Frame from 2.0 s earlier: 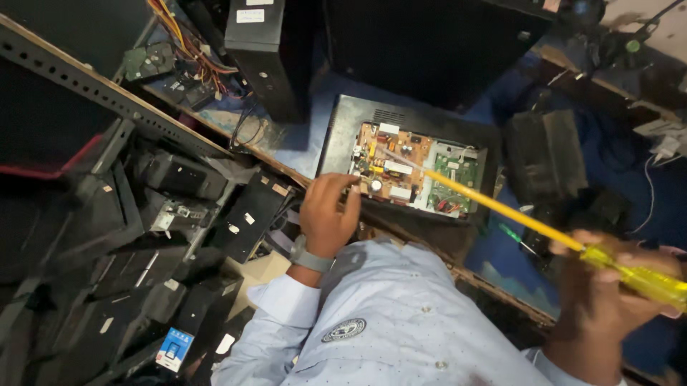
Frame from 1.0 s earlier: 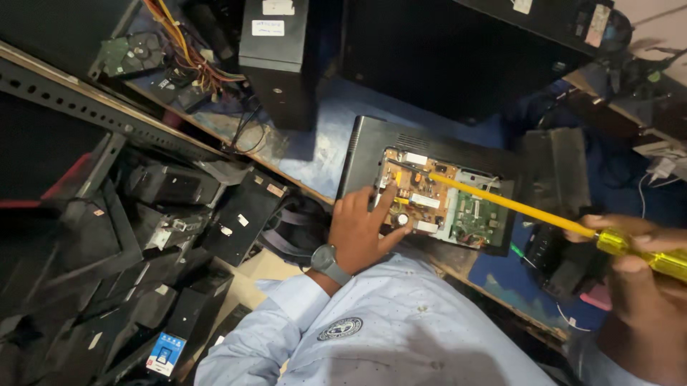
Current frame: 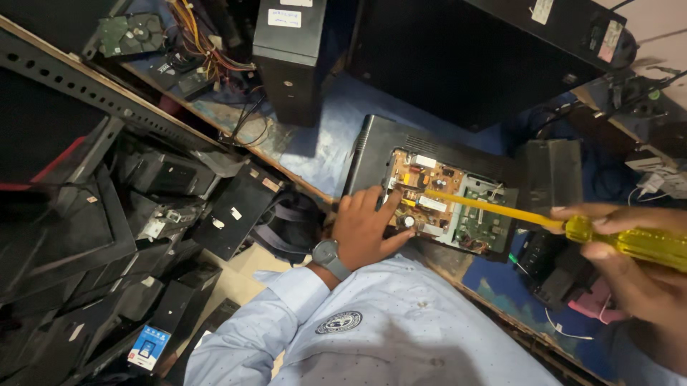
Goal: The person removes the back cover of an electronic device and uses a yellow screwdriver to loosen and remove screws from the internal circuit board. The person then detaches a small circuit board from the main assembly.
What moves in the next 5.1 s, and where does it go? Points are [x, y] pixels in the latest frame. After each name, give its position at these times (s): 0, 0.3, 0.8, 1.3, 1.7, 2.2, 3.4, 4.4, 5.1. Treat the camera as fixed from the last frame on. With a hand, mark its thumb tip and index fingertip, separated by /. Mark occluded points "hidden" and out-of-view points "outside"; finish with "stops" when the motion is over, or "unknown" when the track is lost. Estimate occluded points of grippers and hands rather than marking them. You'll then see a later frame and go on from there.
yellow screwdriver: [542, 221] [539, 219] [528, 213] [496, 199] [486, 159] [488, 146] [479, 151] [477, 172] [464, 170]
left hand: [411, 235]/[399, 189] [410, 234]/[399, 189] [410, 233]/[400, 188] [400, 232]/[395, 193] [392, 198]/[394, 178] [434, 184]/[440, 164] [429, 187]/[433, 163] [426, 197]/[435, 172] [427, 186]/[436, 167]
right hand: [585, 239]/[577, 217] [586, 237]/[592, 212] [560, 232]/[568, 203] [482, 204]/[527, 186] [449, 142]/[492, 149] [485, 145]/[506, 121] [434, 149]/[484, 117] [442, 184]/[486, 147] [463, 189]/[493, 143]

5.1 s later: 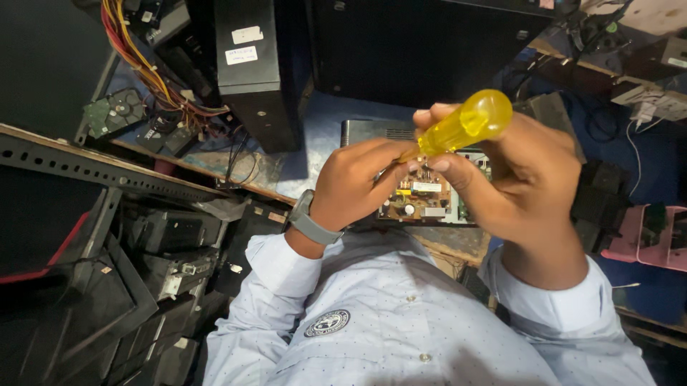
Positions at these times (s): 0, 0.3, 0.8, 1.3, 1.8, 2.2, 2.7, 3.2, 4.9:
yellow screwdriver: [435, 140] [351, 130] [376, 133] [385, 131] [384, 130] [344, 167] [370, 163] [430, 225] [478, 273]
left hand: [410, 166]/[413, 146] [361, 159]/[356, 150] [364, 179]/[362, 158] [387, 188]/[387, 166] [383, 184]/[385, 174] [366, 183]/[378, 179] [379, 234]/[381, 233] [373, 255]/[375, 254] [231, 83]/[215, 63]
right hand: [432, 156]/[446, 108] [405, 169]/[405, 144] [392, 184]/[392, 175] [393, 186]/[393, 176] [393, 188]/[393, 179] [397, 185]/[399, 176] [411, 195]/[411, 167] [451, 216]/[436, 213] [522, 277]/[509, 267]

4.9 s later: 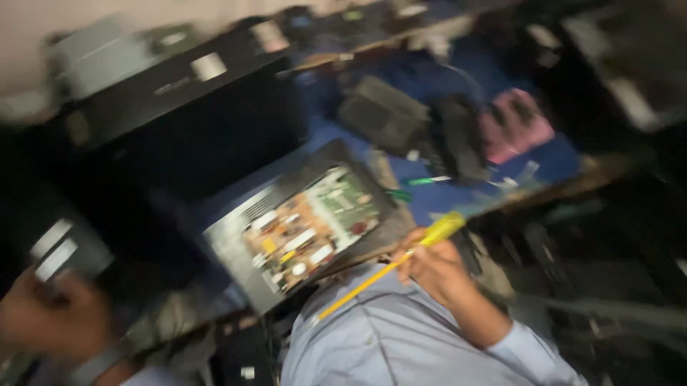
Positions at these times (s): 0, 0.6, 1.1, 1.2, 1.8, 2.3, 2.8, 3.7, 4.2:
yellow screwdriver: [389, 268] [327, 241] [306, 264] [311, 266] [314, 284] [305, 294] [299, 296] [354, 169] [360, 162]
left hand: [62, 289]/[27, 289] [233, 328]/[243, 319] [213, 323]/[219, 309] [212, 324]/[218, 307] [221, 341]/[230, 337] [227, 374]/[235, 359] [212, 366]/[203, 357] [209, 281]/[199, 272] [225, 268]/[222, 262]
right hand: [418, 247]/[406, 245] [356, 216]/[344, 214] [377, 215]/[348, 225] [383, 217]/[353, 232] [362, 258]/[352, 255] [347, 247]/[347, 252] [348, 259]/[346, 260] [405, 195]/[401, 177] [410, 189]/[408, 172]

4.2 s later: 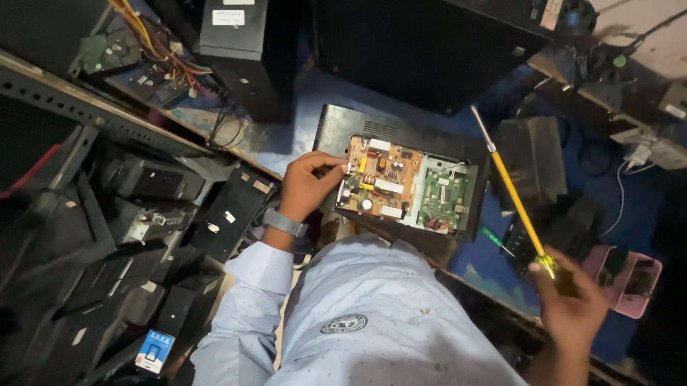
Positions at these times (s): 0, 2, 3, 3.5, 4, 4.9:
yellow screwdriver: [517, 204] [599, 315] [537, 243] [524, 239] [523, 240] [513, 247]
left hand: [344, 170]/[345, 163] [352, 175]/[345, 172] [452, 229]/[461, 226] [451, 226]/[458, 225] stops
right hand: [535, 267]/[549, 254] [630, 380]/[636, 366] [565, 249]/[644, 213] [548, 241]/[610, 208] [547, 244]/[609, 211] [545, 259]/[578, 221]

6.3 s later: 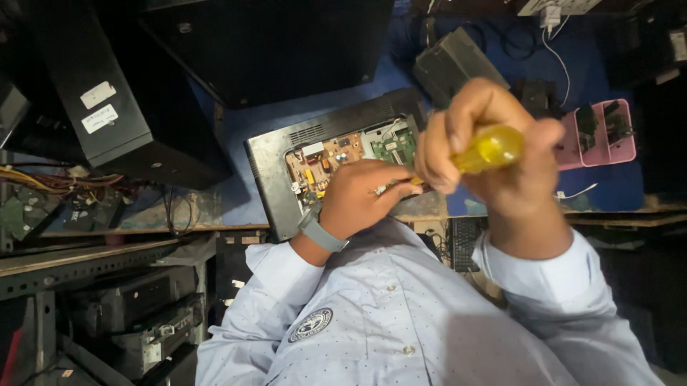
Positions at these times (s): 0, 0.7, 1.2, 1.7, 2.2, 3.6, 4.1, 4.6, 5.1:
yellow screwdriver: [456, 164] [445, 169] [421, 167] [418, 170] [455, 161] [423, 170] [413, 173] [434, 166] [430, 156]
left hand: [413, 188]/[417, 176] [417, 186]/[420, 176] [415, 189]/[400, 177] [421, 192]/[410, 180] [443, 187]/[437, 172] [418, 190]/[410, 177] [407, 186]/[390, 178] [404, 187]/[401, 171] [394, 187]/[394, 164]
right hand: [547, 142]/[462, 155] [468, 173]/[444, 152] [414, 188]/[420, 152] [443, 174]/[418, 158] [459, 182]/[468, 146] [429, 184]/[425, 157] [406, 185]/[412, 166] [425, 173]/[422, 155] [413, 169]/[414, 153]

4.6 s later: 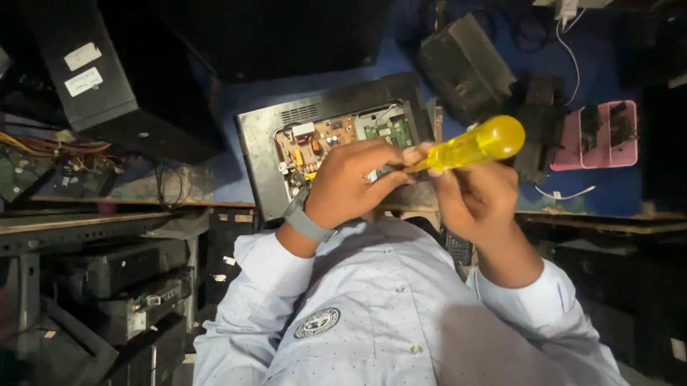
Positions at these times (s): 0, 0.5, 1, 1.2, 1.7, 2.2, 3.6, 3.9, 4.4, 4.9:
yellow screwdriver: [440, 159] [437, 148] [442, 153] [441, 152] [433, 159] [432, 158] [419, 164] [401, 153] [376, 183] [312, 223]
left hand: [407, 179]/[406, 162] [397, 178]/[399, 155] [403, 177]/[399, 164] [401, 179]/[403, 160] [400, 183]/[400, 168] [400, 183]/[400, 163] [392, 183]/[396, 172] [395, 180]/[388, 171] [384, 187]/[392, 171] [383, 221]/[386, 206]
right hand: [430, 165]/[429, 147] [418, 161]/[421, 144] [404, 167]/[419, 144] [411, 164]/[423, 145] [415, 172]/[403, 155] [410, 173]/[412, 155] [403, 177]/[397, 156] [418, 172]/[422, 149] [421, 180]/[419, 165] [395, 191]/[381, 204]

